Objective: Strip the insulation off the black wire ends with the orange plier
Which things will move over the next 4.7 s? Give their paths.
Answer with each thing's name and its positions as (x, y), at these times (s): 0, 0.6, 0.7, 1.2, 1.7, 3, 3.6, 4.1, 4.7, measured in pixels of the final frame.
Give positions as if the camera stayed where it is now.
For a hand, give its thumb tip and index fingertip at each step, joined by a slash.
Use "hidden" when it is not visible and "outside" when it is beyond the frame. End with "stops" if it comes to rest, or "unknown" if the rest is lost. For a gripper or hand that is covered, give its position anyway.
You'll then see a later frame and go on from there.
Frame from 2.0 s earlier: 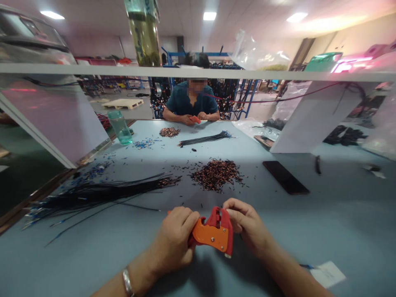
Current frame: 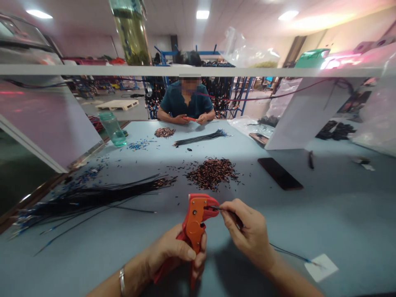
orange and red wire stripping plier: (194, 230) (194, 231) (194, 231) (193, 231) (193, 230) (177, 210) (203, 242) (202, 240) (203, 243)
black wire with blue tip: (282, 250) (282, 249) (282, 249) (282, 248) (282, 248) (284, 250) (294, 262) (286, 259) (284, 258)
left hand: (195, 259)/(203, 248) (196, 255)/(203, 251) (196, 256)/(203, 251) (199, 255)/(196, 256) (201, 253)/(193, 256) (190, 227)/(190, 220) (190, 238)/(199, 230) (191, 237)/(198, 226) (193, 235)/(198, 227)
right hand: (224, 212)/(219, 213) (224, 212)/(217, 214) (224, 213)/(217, 214) (224, 211)/(216, 214) (224, 211)/(216, 213) (223, 206)/(219, 208) (212, 215)/(215, 219) (207, 233)/(209, 233) (209, 234)/(209, 234)

